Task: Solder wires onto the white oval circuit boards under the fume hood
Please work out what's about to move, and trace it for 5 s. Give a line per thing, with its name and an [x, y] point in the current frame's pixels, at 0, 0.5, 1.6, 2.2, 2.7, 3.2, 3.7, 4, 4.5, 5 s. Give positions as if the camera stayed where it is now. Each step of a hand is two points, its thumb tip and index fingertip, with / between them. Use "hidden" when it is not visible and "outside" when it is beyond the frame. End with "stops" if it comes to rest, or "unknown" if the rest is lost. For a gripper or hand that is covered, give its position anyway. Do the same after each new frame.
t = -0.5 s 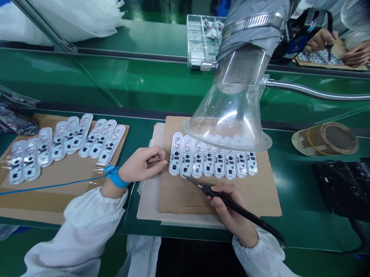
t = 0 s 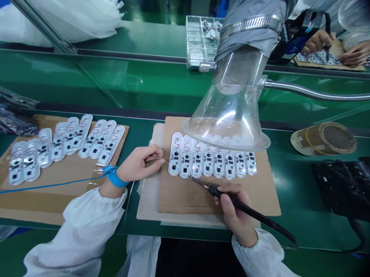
black soldering iron: [229, 199] [229, 198] [217, 196] [213, 195] [214, 195] [211, 195] [209, 195] [209, 195] [216, 193] [305, 197]
thin solder wire: [166, 162] [165, 161] [165, 162] [164, 163] [164, 163] [163, 163] [163, 164] [163, 164] [160, 160] [154, 144]
brown cardboard sheet: [217, 170] [217, 170] [217, 170] [217, 170] [217, 170] [217, 170] [217, 170] [217, 170] [217, 170] [210, 176]
left hand: [162, 159]/[158, 162] [161, 158]/[157, 162] [160, 159]/[156, 162] [159, 159]/[155, 162] [160, 160]/[156, 164] [160, 160]/[155, 163] [160, 161]/[155, 164] [160, 161]/[155, 165] [156, 156]/[151, 159] [152, 145]/[150, 141]
right hand: [220, 194]/[219, 191] [220, 193]/[218, 191] [205, 192]/[205, 186] [203, 193]/[203, 186] [203, 193]/[203, 186] [201, 195]/[200, 186] [198, 196]/[197, 186] [198, 197]/[197, 186] [207, 192]/[205, 182] [287, 184]/[279, 178]

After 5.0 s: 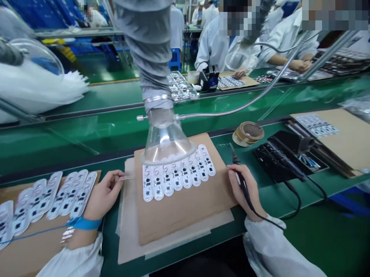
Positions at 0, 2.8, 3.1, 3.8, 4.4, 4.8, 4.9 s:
black soldering iron: [240, 177] hidden hidden [249, 184] [232, 168] [215, 163] [212, 163]
row of white oval circuit boards: [51, 199] [120, 180] [158, 173] [193, 171] [193, 163] [187, 166] [185, 167]
brown cardboard sheet: [184, 189] hidden hidden [192, 192] [189, 183] [181, 181] [181, 181]
left hand: [124, 179]/[122, 176] [112, 182]/[118, 170] [149, 178]/[154, 165] [143, 184]/[147, 173] [155, 167]/[162, 159] [161, 173]/[170, 163] [160, 174]/[170, 164]

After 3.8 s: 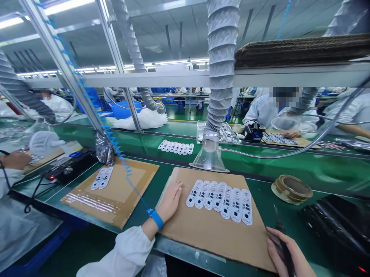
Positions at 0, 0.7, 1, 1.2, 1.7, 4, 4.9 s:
black soldering iron: [283, 242] [262, 214] [244, 201] [240, 200] [241, 200] [288, 213] [266, 210]
row of white oval circuit boards: [220, 200] [222, 193] [215, 193] [213, 194] [214, 194] [207, 191] [207, 191]
brown cardboard sheet: [215, 215] [214, 206] [208, 202] stops
left hand: [180, 187]/[183, 183] [192, 179]/[198, 177] [194, 188]/[202, 183] [193, 188]/[202, 184] [190, 189]/[200, 183] [198, 189]/[192, 194] [197, 189]/[194, 192]
right hand: [269, 239]/[267, 229] [250, 208]/[252, 201] [234, 198]/[235, 193] [231, 199]/[233, 193] [229, 203]/[232, 196] [276, 199]/[274, 207] [259, 200]/[259, 208]

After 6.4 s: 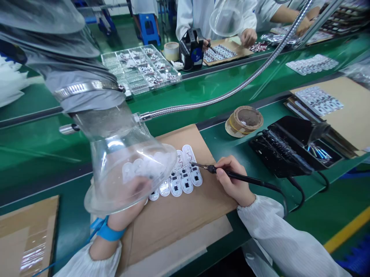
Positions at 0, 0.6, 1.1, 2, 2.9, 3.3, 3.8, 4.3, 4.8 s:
black soldering iron: [228, 174] [228, 177] [221, 179] [217, 181] [208, 181] [208, 181] [207, 182] [206, 181] [198, 184]
left hand: [149, 182]/[147, 188] [142, 182]/[141, 187] [144, 181]/[144, 186] [147, 184]/[146, 188] [136, 185]/[139, 188] [138, 186]/[141, 189] [136, 186]/[137, 189] [134, 187]/[136, 189] [130, 184]/[131, 187]
right hand: [216, 167]/[216, 169] [219, 169]/[217, 174] [210, 173]/[210, 175] [206, 175]/[208, 176] [198, 174]/[198, 176] [197, 175]/[197, 176] [194, 177]/[195, 177] [196, 175]/[197, 176] [185, 177]/[187, 176]

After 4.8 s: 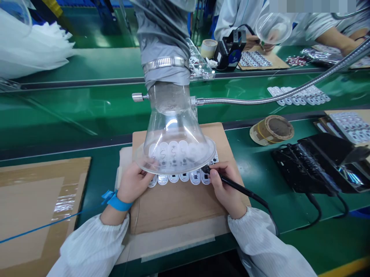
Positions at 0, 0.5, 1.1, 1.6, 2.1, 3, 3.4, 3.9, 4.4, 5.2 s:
black soldering iron: [223, 178] [223, 177] [217, 177] [225, 169] [212, 175] [206, 175] [206, 174] [200, 176] [198, 176] [191, 178]
left hand: [156, 163]/[155, 167] [155, 162]/[154, 167] [157, 161]/[156, 166] [139, 156]/[141, 157] [144, 162]/[146, 159] [145, 161]/[145, 159] [148, 161]/[147, 161] [141, 158]/[139, 159] [141, 158]/[140, 160] [137, 158]/[137, 159]
right hand: [211, 169]/[210, 169] [212, 167]/[210, 169] [204, 168]/[204, 170] [212, 159]/[211, 168] [200, 165]/[201, 170] [194, 167]/[195, 167] [194, 167]/[195, 168] [186, 167]/[188, 173] [186, 167]/[187, 171] [178, 170]/[178, 168]

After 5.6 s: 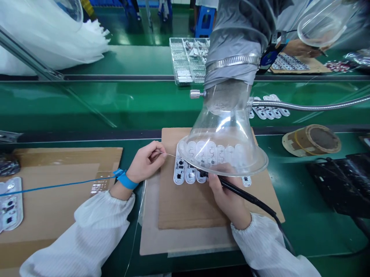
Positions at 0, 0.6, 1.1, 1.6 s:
black soldering iron: [222, 181] [219, 181] [217, 180] [215, 184]
right hand: [210, 170]/[207, 175] [205, 172]/[203, 172] [203, 170]/[202, 174] [201, 172]/[198, 171]

